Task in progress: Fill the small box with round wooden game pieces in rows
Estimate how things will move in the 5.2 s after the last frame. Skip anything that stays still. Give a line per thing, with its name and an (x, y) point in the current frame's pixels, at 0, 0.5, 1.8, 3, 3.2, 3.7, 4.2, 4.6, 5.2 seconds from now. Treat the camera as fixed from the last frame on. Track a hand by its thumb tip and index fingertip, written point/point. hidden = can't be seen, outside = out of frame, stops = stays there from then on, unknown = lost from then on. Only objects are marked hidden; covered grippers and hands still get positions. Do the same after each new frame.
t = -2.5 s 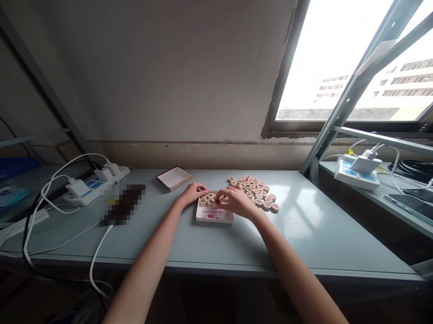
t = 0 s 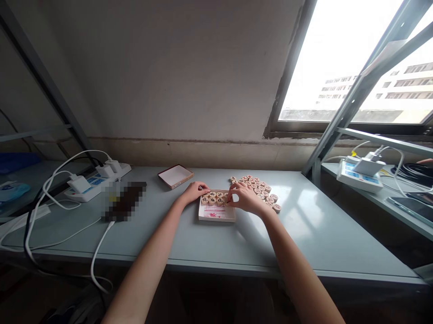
round wooden piece, black character: hidden (252, 199) hidden (204, 206) stops
right hand: (229, 203)/(229, 203) (253, 208)/(248, 200) (239, 186)/(237, 181) (214, 208)/(212, 203) (215, 208)/(215, 204) (215, 205)/(216, 207) (251, 190)/(249, 192) (224, 206)/(220, 203) (223, 208)/(221, 208)

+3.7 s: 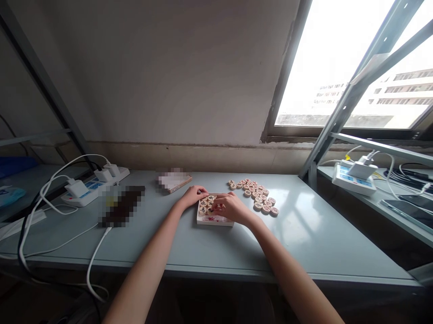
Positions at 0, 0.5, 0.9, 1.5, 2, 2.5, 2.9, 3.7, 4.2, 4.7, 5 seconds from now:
round wooden piece, black character: hidden hidden hidden hidden hidden hidden (235, 192) (227, 209) stops
right hand: (214, 209)/(214, 211) (249, 194)/(247, 195) (222, 209)/(219, 206) (221, 212)/(220, 211) (223, 202)/(223, 207) (237, 194)/(232, 185) (232, 195)/(233, 194) (229, 214)/(225, 211) (225, 205)/(224, 204) (238, 193)/(238, 188) (234, 192)/(235, 191)

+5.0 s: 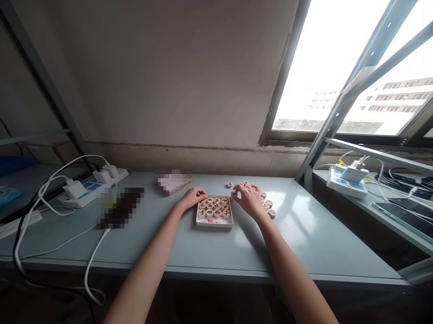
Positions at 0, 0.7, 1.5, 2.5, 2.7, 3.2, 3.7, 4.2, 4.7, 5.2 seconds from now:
round wooden piece, black character: (235, 193) (203, 213) (202, 218) stops
round wooden piece, black character: (229, 184) (229, 184) (229, 184) (229, 184) (229, 184) (229, 184) (229, 184) (230, 189) (231, 193) (224, 195)
right hand: (233, 194)/(234, 193) (207, 220)/(201, 216) (207, 218)/(199, 216) (205, 219)/(202, 216) (206, 219)/(202, 216) (209, 209)/(212, 211) (217, 204)/(224, 215) (231, 194)/(228, 186) (231, 194)/(230, 195) (222, 198)/(220, 192)

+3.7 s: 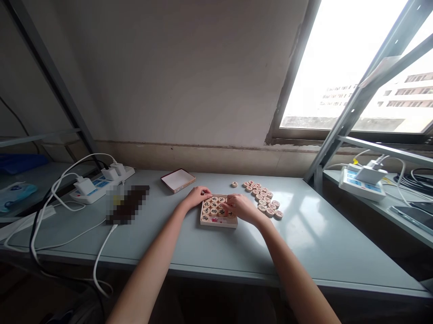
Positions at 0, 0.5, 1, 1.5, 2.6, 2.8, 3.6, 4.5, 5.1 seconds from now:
round wooden piece, black character: (234, 184) (235, 188) (235, 192) (228, 194) (214, 218) stops
round wooden piece, black character: hidden hidden hidden hidden hidden hidden (251, 203) (222, 216) (222, 220)
right hand: (221, 203)/(228, 215) (236, 194)/(233, 185) (236, 194)/(235, 194) (227, 197)/(225, 192) (220, 215)/(218, 217) (233, 196)/(231, 193) (247, 204)/(249, 201) (224, 216)/(222, 215) (242, 197)/(251, 205)

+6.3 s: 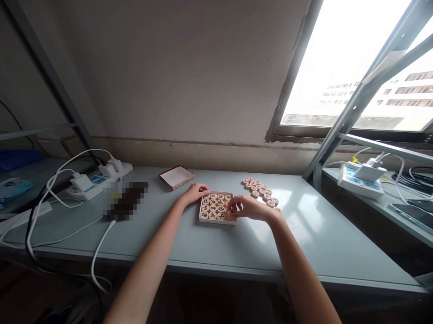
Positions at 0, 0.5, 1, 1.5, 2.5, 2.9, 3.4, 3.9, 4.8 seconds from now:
round wooden piece, red character: hidden hidden (256, 192) (225, 196) (213, 195) stops
round wooden piece, red character: hidden hidden hidden (264, 207) (258, 207) (257, 207) (220, 197) stops
right hand: (230, 216)/(228, 212) (229, 211)/(229, 213) (257, 196)/(255, 191) (226, 195)/(226, 195) (247, 200)/(251, 198) (255, 206)/(256, 203) (225, 196)/(223, 192) (222, 198)/(220, 194) (242, 192)/(238, 193)

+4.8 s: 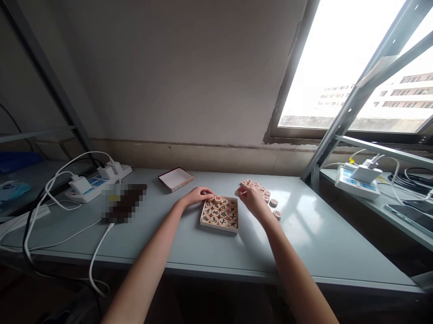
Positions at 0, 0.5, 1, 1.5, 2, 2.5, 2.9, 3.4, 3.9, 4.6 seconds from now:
round wooden piece, red character: (238, 193) (226, 200) (226, 200) (226, 200) (226, 200) (226, 200) (226, 200) (226, 200) (226, 200) hidden
round wooden piece, red character: hidden hidden hidden (258, 195) (235, 196) (233, 202) (233, 201) (233, 201) (233, 201) hidden
round wooden piece, red character: hidden hidden hidden hidden hidden (265, 202) (265, 202) (260, 202) (245, 193) (209, 203)
right hand: (241, 193)/(237, 195) (228, 200)/(227, 199) (239, 191)/(238, 193) (259, 197)/(257, 196) (234, 198)/(233, 196) (231, 203)/(229, 199) (227, 201)/(227, 197) (257, 199)/(263, 196) (246, 193)/(244, 192) (215, 206)/(211, 206)

